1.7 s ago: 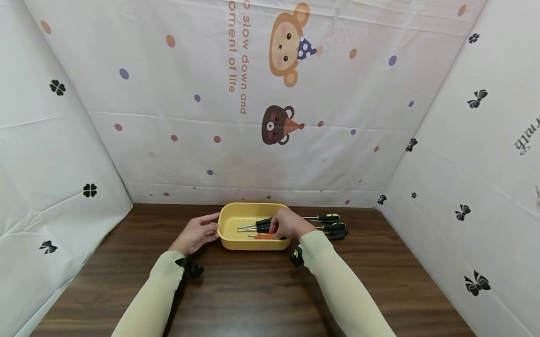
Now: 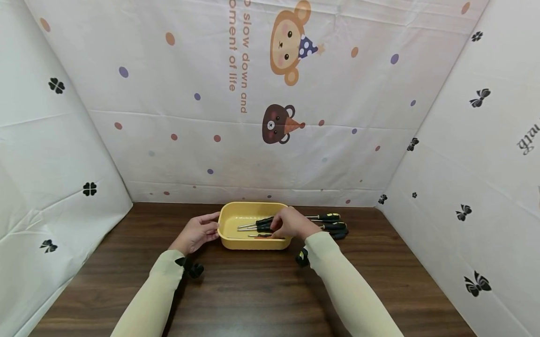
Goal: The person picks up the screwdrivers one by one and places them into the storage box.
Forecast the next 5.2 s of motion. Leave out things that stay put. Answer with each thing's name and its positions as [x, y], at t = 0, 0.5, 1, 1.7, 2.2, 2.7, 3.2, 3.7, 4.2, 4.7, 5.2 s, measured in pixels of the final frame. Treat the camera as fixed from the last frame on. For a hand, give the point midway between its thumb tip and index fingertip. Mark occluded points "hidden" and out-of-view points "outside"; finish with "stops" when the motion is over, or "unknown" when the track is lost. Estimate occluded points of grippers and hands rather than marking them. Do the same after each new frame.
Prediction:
right hand: [272, 236] [280, 228] [297, 225] [313, 227] [324, 228] [332, 231] [337, 233] [337, 235] [338, 238] [339, 241] [339, 243]

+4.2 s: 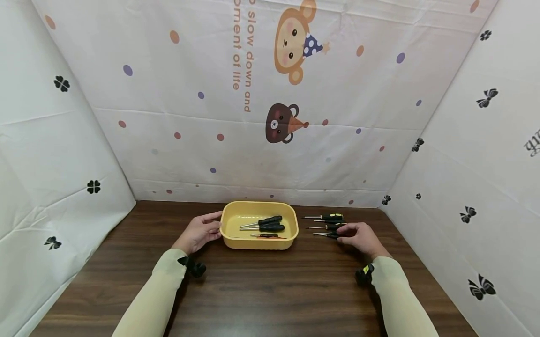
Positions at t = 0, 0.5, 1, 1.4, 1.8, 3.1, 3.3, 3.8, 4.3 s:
small black-handled screwdriver: [333, 237] [334, 237] [335, 239] [335, 238] [335, 237] [327, 229] [324, 228] [316, 225] [300, 224]
right hand: [341, 238] [341, 241] [342, 243] [344, 242] [345, 241] [337, 232] [334, 231] [323, 226] [306, 226]

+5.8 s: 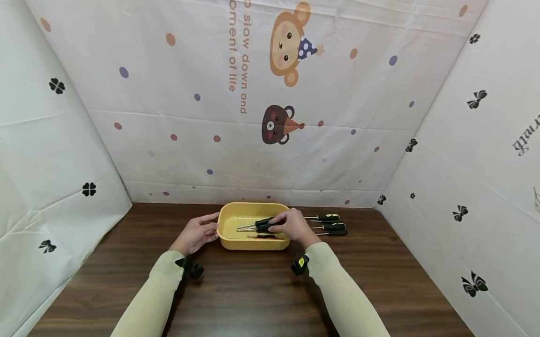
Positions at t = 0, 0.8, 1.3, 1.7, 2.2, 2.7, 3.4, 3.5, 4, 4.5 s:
right hand: [270, 230] [268, 231] [269, 234] [269, 236] [269, 235] [269, 235] [270, 230] [271, 229] [275, 225] [283, 222]

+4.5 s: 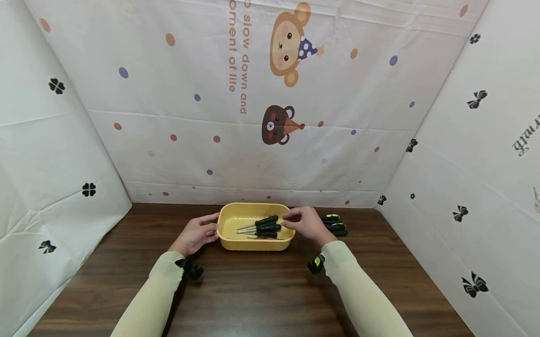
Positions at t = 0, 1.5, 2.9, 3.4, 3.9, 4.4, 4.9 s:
right hand: [283, 223] [328, 228] [339, 232] [340, 235] [340, 236] stops

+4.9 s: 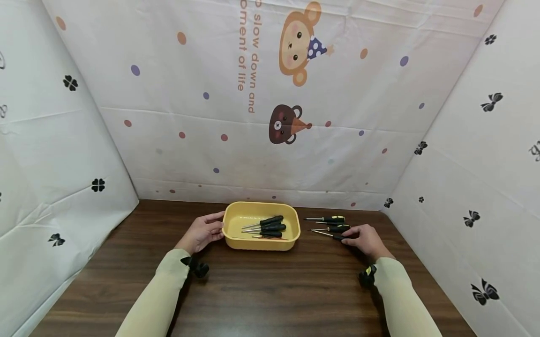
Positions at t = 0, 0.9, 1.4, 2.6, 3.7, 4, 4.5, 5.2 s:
black-handled screwdriver: [335, 237] [332, 225] [326, 220] [313, 212] [289, 215] [281, 219] [274, 221] [270, 222]
right hand: [345, 242] [344, 230] [338, 224] [323, 216] [298, 218] [292, 221] [284, 222] [278, 223]

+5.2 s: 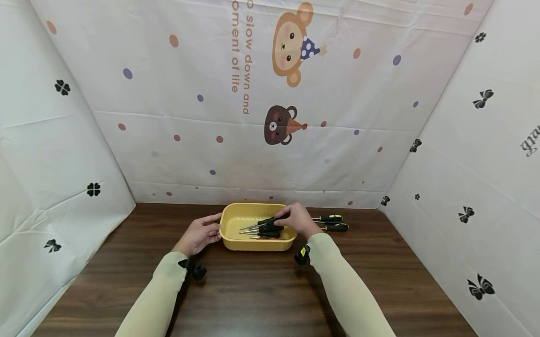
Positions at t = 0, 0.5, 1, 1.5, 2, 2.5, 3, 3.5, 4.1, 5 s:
right hand: [276, 223] [273, 224] [271, 226] [270, 225] [270, 224] [271, 224] [272, 222] [274, 220] [292, 220] [328, 225]

